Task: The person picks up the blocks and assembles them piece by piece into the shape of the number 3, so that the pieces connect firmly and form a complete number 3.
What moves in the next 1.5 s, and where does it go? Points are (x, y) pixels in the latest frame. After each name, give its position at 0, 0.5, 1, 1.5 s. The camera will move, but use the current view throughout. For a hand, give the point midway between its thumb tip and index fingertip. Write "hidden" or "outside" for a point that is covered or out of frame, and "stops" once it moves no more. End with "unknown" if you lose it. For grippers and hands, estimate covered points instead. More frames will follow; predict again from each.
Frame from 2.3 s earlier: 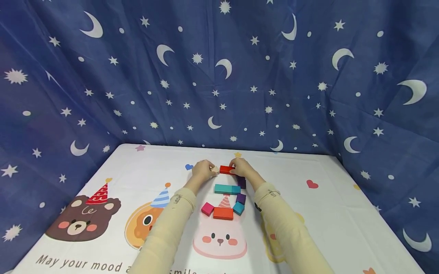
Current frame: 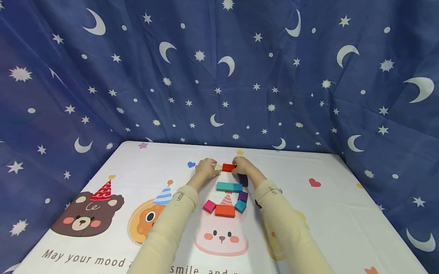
left hand: (217, 167) (214, 165) (209, 163) (208, 163)
right hand: (232, 167) (234, 165) (236, 165) (244, 163)

